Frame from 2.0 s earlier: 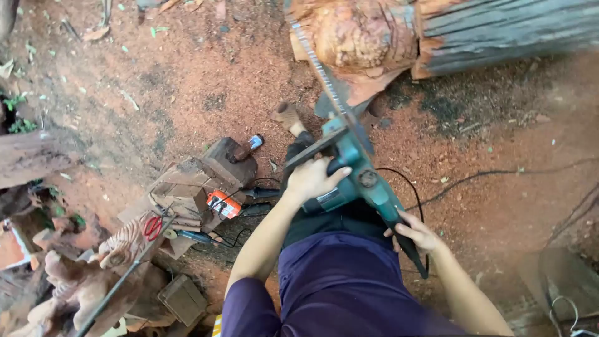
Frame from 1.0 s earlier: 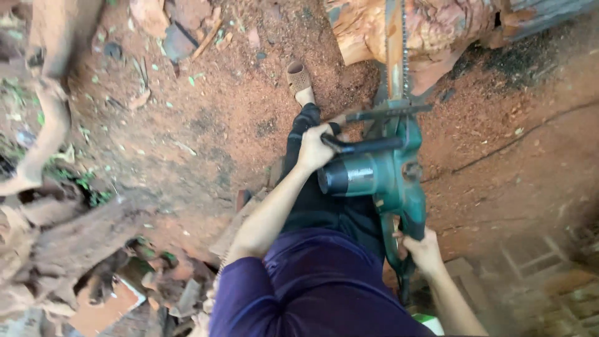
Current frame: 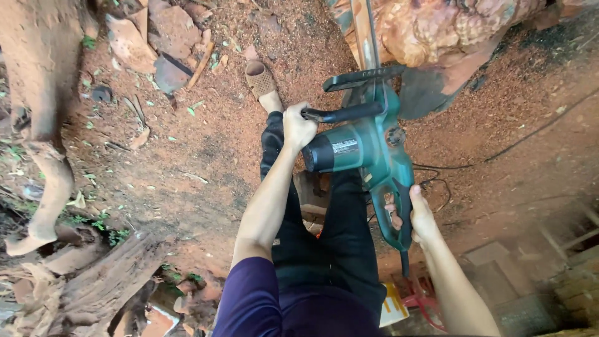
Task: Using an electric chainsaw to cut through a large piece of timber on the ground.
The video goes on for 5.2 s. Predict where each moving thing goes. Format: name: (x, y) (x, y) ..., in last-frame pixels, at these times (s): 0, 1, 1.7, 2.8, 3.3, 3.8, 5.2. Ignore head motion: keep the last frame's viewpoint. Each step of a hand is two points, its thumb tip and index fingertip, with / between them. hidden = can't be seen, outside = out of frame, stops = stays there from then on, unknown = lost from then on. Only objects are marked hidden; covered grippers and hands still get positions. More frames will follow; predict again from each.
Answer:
teal electric chainsaw: (376, 133) (373, 128) (369, 131) (382, 119) (383, 123) (375, 156) (312, 150)
left hand: (315, 116)/(313, 119) (313, 111)/(312, 113) (310, 107)/(311, 108) (318, 88)/(323, 87) (320, 94)/(327, 93) (317, 136)/(315, 136) (268, 104)/(267, 109)
right hand: (416, 186)/(391, 201) (410, 182)/(383, 197) (406, 183)/(374, 199) (415, 177)/(382, 192) (415, 178)/(381, 193) (404, 216)/(372, 226) (323, 203)/(296, 210)

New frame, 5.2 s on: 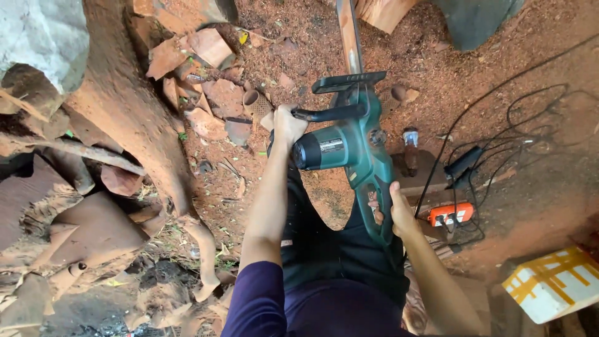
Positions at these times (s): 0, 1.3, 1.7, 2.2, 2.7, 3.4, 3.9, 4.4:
left hand: (302, 115)/(303, 120) (300, 116)/(297, 120) (300, 118)/(297, 122) (298, 118)/(296, 122) (299, 118)/(295, 122) (303, 125)/(297, 126) (317, 115)/(313, 118) (324, 121)/(321, 120)
right hand: (395, 181)/(372, 199) (386, 183)/(363, 199) (386, 184)/(363, 200) (385, 181)/(362, 198) (384, 181)/(362, 197) (392, 186)/(367, 198) (403, 180)/(377, 195) (413, 176)/(384, 192)

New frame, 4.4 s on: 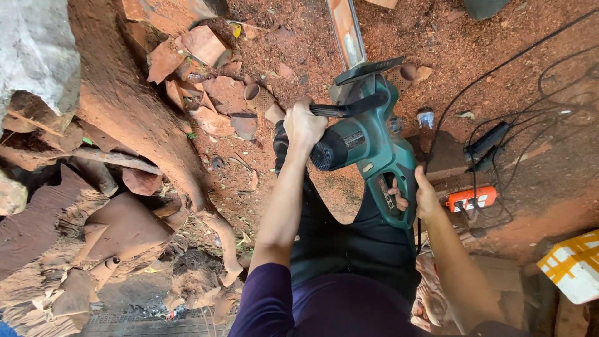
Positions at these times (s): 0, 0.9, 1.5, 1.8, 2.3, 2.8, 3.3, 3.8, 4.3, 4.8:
teal electric chainsaw: (373, 124) (365, 125) (366, 124) (362, 126) (364, 128) (360, 127) (358, 128) (364, 135) (354, 106) (347, 109)
left hand: (320, 116)/(317, 114) (311, 114)/(307, 121) (313, 112)/(306, 117) (307, 114)/(303, 120) (308, 115)/(304, 122) (307, 115)/(302, 123) (306, 116)/(301, 123) (309, 121)/(305, 128) (292, 98)/(292, 103) (285, 98)/(286, 102)
right hand: (422, 166)/(392, 183) (410, 168)/(387, 183) (410, 170)/(387, 187) (406, 167)/(385, 187) (408, 171)/(384, 189) (405, 171)/(384, 188) (402, 171)/(383, 189) (406, 177)/(384, 197) (401, 158)/(384, 178) (384, 167)/(370, 184)

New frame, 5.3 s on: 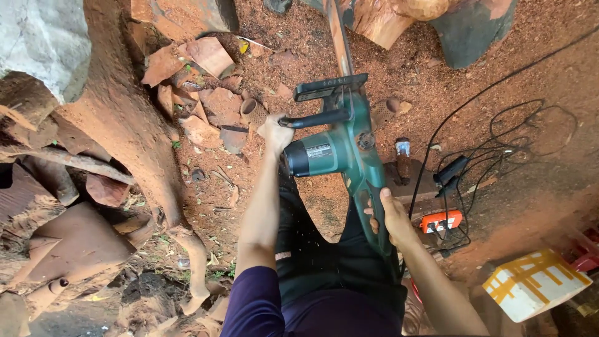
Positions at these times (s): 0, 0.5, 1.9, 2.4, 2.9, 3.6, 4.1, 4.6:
teal electric chainsaw: (351, 139) (358, 157) (386, 127) (383, 121) (381, 117) (383, 111) (386, 142) (436, 152)
left hand: (291, 124)/(291, 127) (306, 141)/(302, 146) (383, 110)/(354, 99) (370, 100)/(344, 92) (371, 93)/(346, 87) (372, 87)/(345, 82) (350, 127)/(331, 116) (426, 172)/(396, 153)
right hand: (387, 190)/(369, 205) (391, 211)/(377, 221) (409, 179)/(379, 191) (405, 174)/(374, 187) (400, 173)/(369, 185) (404, 167)/(372, 182) (416, 193)/(394, 213) (428, 231)/(429, 224)

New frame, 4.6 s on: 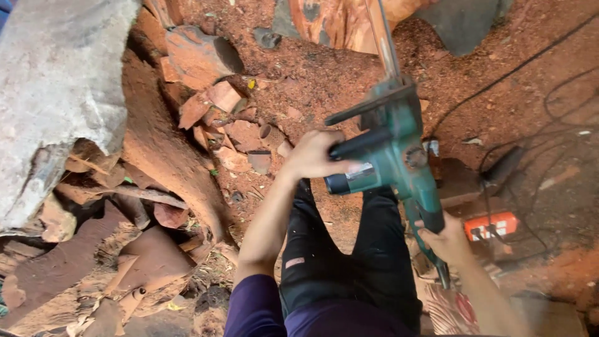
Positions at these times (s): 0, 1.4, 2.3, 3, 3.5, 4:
teal electric chainsaw: (399, 146) (380, 114) (348, 102) (351, 106) (350, 121) (354, 128)
left hand: (360, 169)/(340, 154) (379, 96)/(353, 96) (349, 77)/(328, 77) (352, 82)/(332, 80) (350, 99)/(327, 99) (354, 109)/(335, 105)
right hand: (421, 232)/(421, 224) (394, 169)/(381, 198) (360, 161)/(345, 177) (363, 163)/(350, 180) (362, 174)/(352, 191) (366, 180)/(354, 196)

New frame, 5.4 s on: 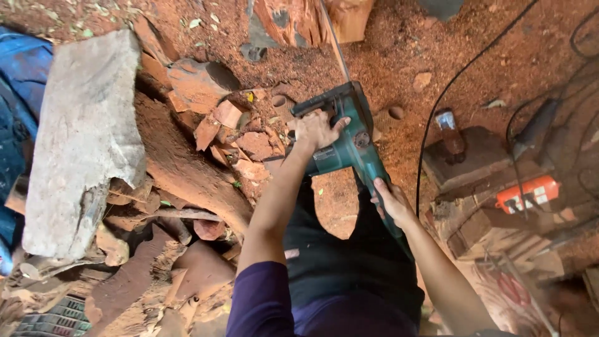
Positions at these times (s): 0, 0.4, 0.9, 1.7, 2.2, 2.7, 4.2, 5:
teal electric chainsaw: (354, 133) (344, 135) (304, 147) (310, 185) (294, 233) (308, 232) (321, 166) (300, 156)
black power cord: (444, 92) (444, 92) (444, 92) (377, 171) (390, 198) (357, 193) (396, 162) (396, 162)
left hand: (346, 119)/(328, 119) (334, 122)/(320, 121) (302, 134)/(291, 134) (291, 191)/(281, 190) (270, 252)/(263, 237) (287, 246)/(281, 241) (328, 164)/(309, 161) (297, 143)/(283, 143)
right hand: (376, 176)/(373, 196) (364, 181)/(361, 198) (307, 192)/(314, 203) (351, 211)/(361, 195) (390, 203)/(388, 194) (346, 287)/(348, 278) (327, 215)/(324, 213) (291, 199)/(294, 207)

